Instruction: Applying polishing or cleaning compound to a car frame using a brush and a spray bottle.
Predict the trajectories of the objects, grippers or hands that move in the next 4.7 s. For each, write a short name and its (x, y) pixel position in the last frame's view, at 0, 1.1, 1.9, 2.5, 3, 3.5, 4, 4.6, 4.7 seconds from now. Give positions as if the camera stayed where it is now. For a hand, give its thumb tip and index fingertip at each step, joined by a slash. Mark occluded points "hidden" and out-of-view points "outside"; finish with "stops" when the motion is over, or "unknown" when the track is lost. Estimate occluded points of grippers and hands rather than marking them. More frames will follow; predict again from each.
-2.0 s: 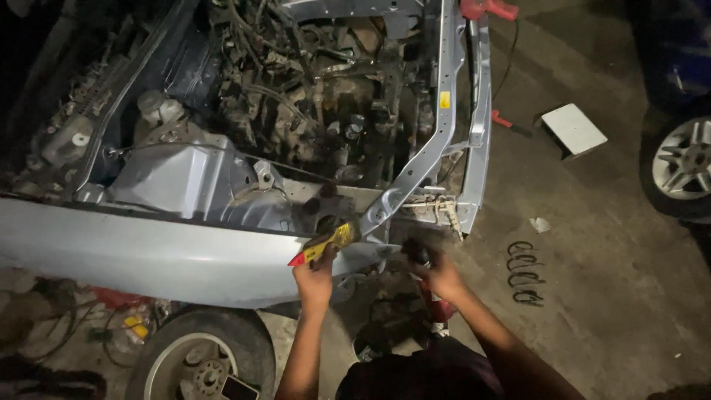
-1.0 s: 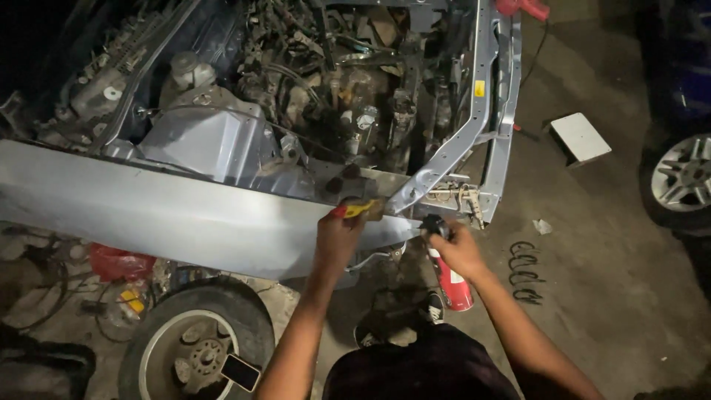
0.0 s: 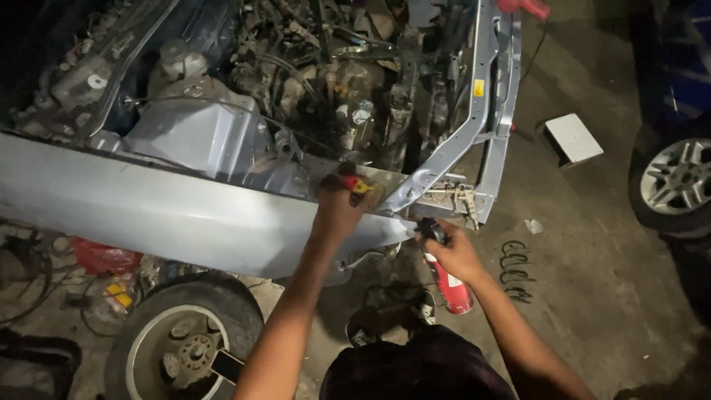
yellow paintbrush with red tip: (360, 186) (356, 182) (350, 194) (362, 193) (354, 189) (359, 193) (364, 191) (339, 189) (341, 192)
left hand: (372, 198)/(360, 189) (370, 188)/(359, 184) (362, 199)/(352, 200) (369, 198)/(359, 189) (367, 193)/(357, 190) (374, 198)/(362, 197) (376, 196)/(367, 191) (349, 194)/(344, 192) (348, 196)/(343, 197)
right hand: (423, 249)/(420, 237) (418, 251)/(422, 239) (407, 256)/(409, 240) (426, 244)/(436, 224) (414, 250)/(417, 243) (410, 253)/(417, 247) (422, 245)/(431, 228) (405, 248)/(409, 237) (404, 250)/(407, 238)

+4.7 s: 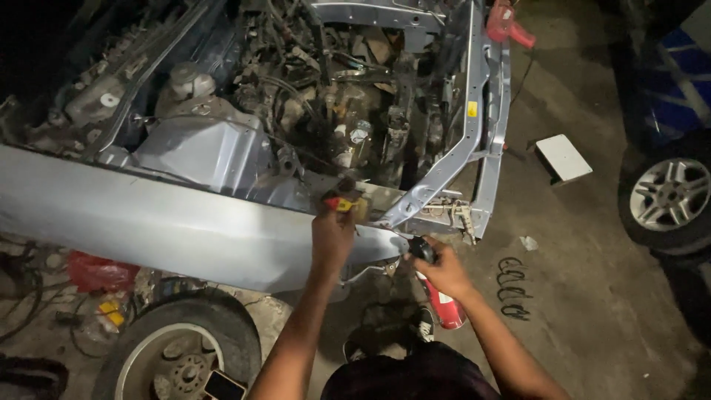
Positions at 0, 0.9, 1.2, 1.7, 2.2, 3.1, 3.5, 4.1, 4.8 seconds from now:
yellow paintbrush with red tip: (345, 206) (377, 199) (380, 199) (390, 202) (408, 193) (421, 203) (414, 191) (413, 191) (432, 188)
red spray can with black nozzle: (440, 287) (457, 291) (462, 280) (474, 259) (517, 242) (508, 227) (514, 233) (502, 230) (518, 200)
left hand: (352, 209)/(347, 210) (385, 209)/(375, 208) (385, 204)/(381, 204) (399, 205)/(388, 203) (411, 197)/(401, 193) (428, 204)/(419, 207) (424, 194)/(413, 198) (418, 197)/(410, 194) (439, 189)/(428, 193)
right hand: (407, 261)/(410, 250) (434, 255)/(445, 243) (437, 246)/(444, 244) (444, 236)/(448, 229) (489, 226)/(480, 205) (474, 212)/(473, 205) (483, 219)/(477, 196) (473, 215)/(470, 201) (485, 196)/(479, 186)

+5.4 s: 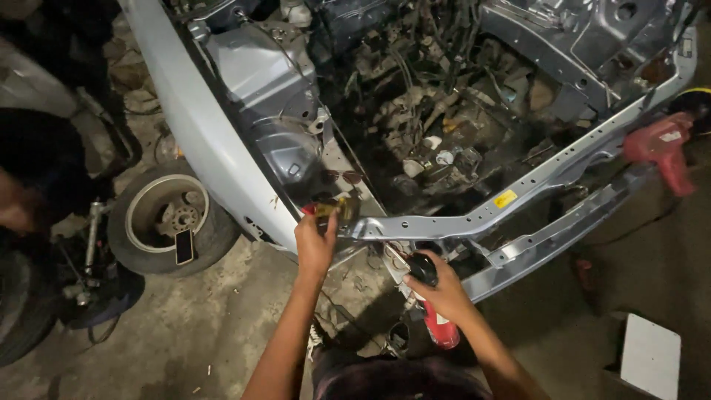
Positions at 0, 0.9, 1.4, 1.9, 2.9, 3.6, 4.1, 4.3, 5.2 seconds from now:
yellow paintbrush with red tip: (329, 209) (327, 241) (328, 215) (373, 231) (383, 209) (385, 226) (410, 221) (427, 225) (454, 222)
red spray can with black nozzle: (435, 306) (426, 296) (441, 300) (453, 296) (460, 299) (462, 299) (500, 279) (516, 277) (567, 278)
left hand: (337, 212)/(329, 214) (336, 248)/(329, 243) (336, 223)/(331, 218) (382, 240)/(373, 234) (388, 213)/(380, 215) (393, 228)/(384, 228) (419, 221)/(410, 220) (435, 225)/(426, 223) (463, 225)/(449, 227)
right hand: (406, 280)/(413, 257) (392, 268)/(402, 261) (414, 274)/(424, 247) (426, 266)/(436, 253) (437, 265)/(455, 246) (448, 256)/(457, 258) (466, 247)/(473, 244) (478, 253)/(480, 242) (531, 255)/(532, 247)

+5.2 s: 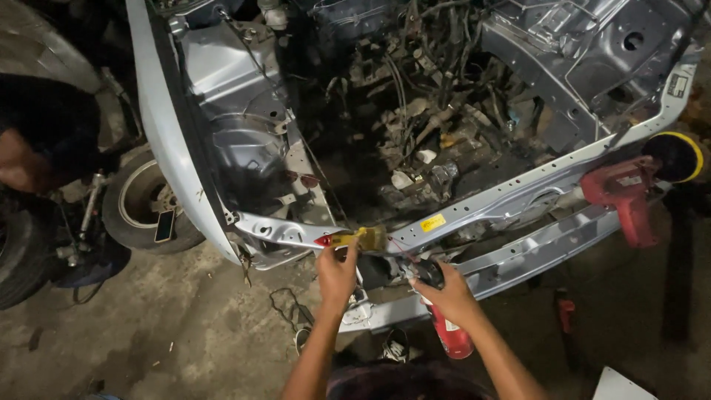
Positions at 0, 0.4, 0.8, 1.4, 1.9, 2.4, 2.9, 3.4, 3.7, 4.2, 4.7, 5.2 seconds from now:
yellow paintbrush with red tip: (350, 239) (345, 244) (338, 247) (354, 248) (348, 218) (367, 253) (378, 267) (369, 245) (370, 241) (388, 257) (393, 255) (398, 250)
red spray can with black nozzle: (446, 314) (445, 319) (428, 319) (417, 338) (459, 316) (490, 296) (492, 293) (507, 290) (516, 289) (503, 284) stops
left hand: (355, 242)/(347, 243) (348, 244)/(345, 245) (346, 251)/(338, 246) (360, 248)/(349, 249) (351, 224)/(347, 220) (374, 253)/(365, 254) (390, 268)/(376, 271) (382, 250)/(372, 255) (378, 243)/(371, 244) (398, 255)/(391, 264) (403, 254)/(397, 262) (413, 249)/(403, 259)
right hand: (414, 284)/(422, 276) (413, 282)/(418, 274) (403, 279)/(413, 273) (398, 295)/(420, 272) (428, 283)/(433, 265) (446, 274)/(444, 266) (448, 276)/(450, 259) (472, 268)/(471, 238) (479, 266)/(476, 247) (463, 264)/(462, 254) (464, 265)/(464, 254) (468, 265)/(467, 243)

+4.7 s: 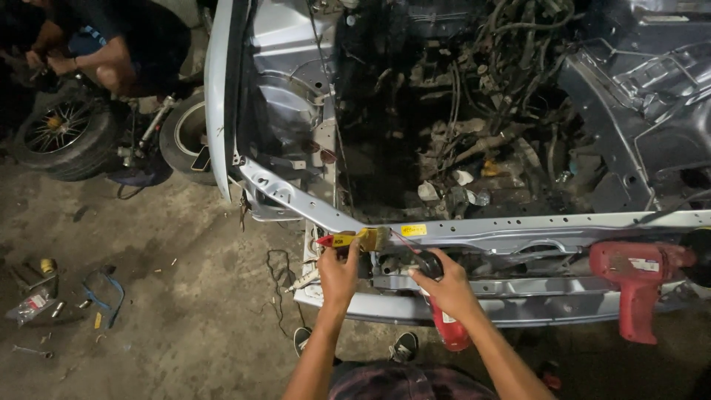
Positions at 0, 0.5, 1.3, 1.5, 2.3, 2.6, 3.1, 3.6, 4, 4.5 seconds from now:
yellow paintbrush with red tip: (351, 239) (356, 236) (361, 233) (362, 237) (362, 236) (359, 239) (410, 235) (417, 206) (428, 242) (426, 247)
red spray can with black nozzle: (444, 307) (448, 305) (465, 312) (466, 314) (454, 312) (451, 313) (485, 313) (549, 308) (538, 298) (545, 304)
left hand: (359, 241)/(353, 247) (370, 239)/(360, 247) (368, 235)/(363, 235) (369, 241)/(363, 242) (367, 240)/(361, 239) (362, 243)/(357, 241) (411, 238)/(401, 240) (423, 216)/(418, 207) (436, 248)/(425, 250) (437, 251)/(425, 254)
right hand: (412, 273)/(419, 265) (417, 275)/(427, 256) (436, 276)/(444, 266) (442, 276)/(455, 261) (440, 270)/(452, 270) (438, 271)/(451, 273) (458, 272)/(483, 249) (513, 276)/(513, 252) (498, 270)/(500, 257) (504, 280)/(505, 272)

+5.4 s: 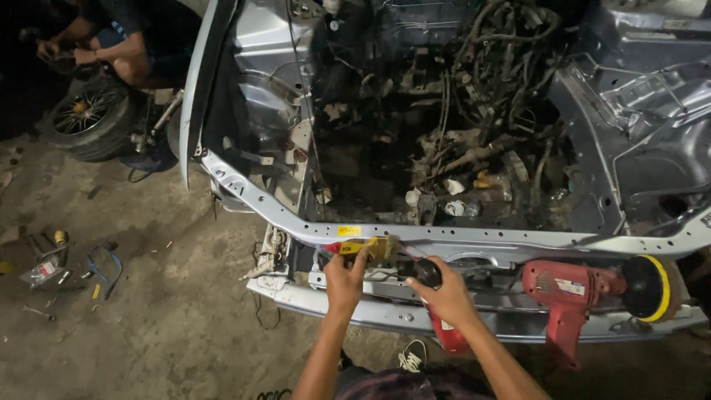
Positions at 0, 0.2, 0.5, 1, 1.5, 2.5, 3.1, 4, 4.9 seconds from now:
yellow paintbrush with red tip: (361, 248) (349, 229) (353, 221) (396, 261) (392, 260) (375, 238) (397, 221) (411, 256) (420, 253)
red spray can with black nozzle: (441, 310) (455, 315) (470, 318) (487, 342) (476, 354) (448, 314) (512, 318) (528, 305) (535, 306)
left hand: (366, 252)/(360, 255) (355, 235)/(353, 241) (357, 230)/(352, 230) (402, 266)/(398, 262) (399, 265)/(397, 258) (381, 244)/(373, 241) (408, 229)/(400, 229) (416, 267)/(407, 265) (428, 266)/(421, 262)
right hand: (408, 285)/(417, 270) (422, 284)/(431, 263) (439, 286)/(446, 269) (461, 303)/(468, 290) (449, 311)/(457, 302) (427, 271)/(440, 266) (476, 280)/(487, 255) (486, 274)/(490, 266) (491, 279)/(493, 266)

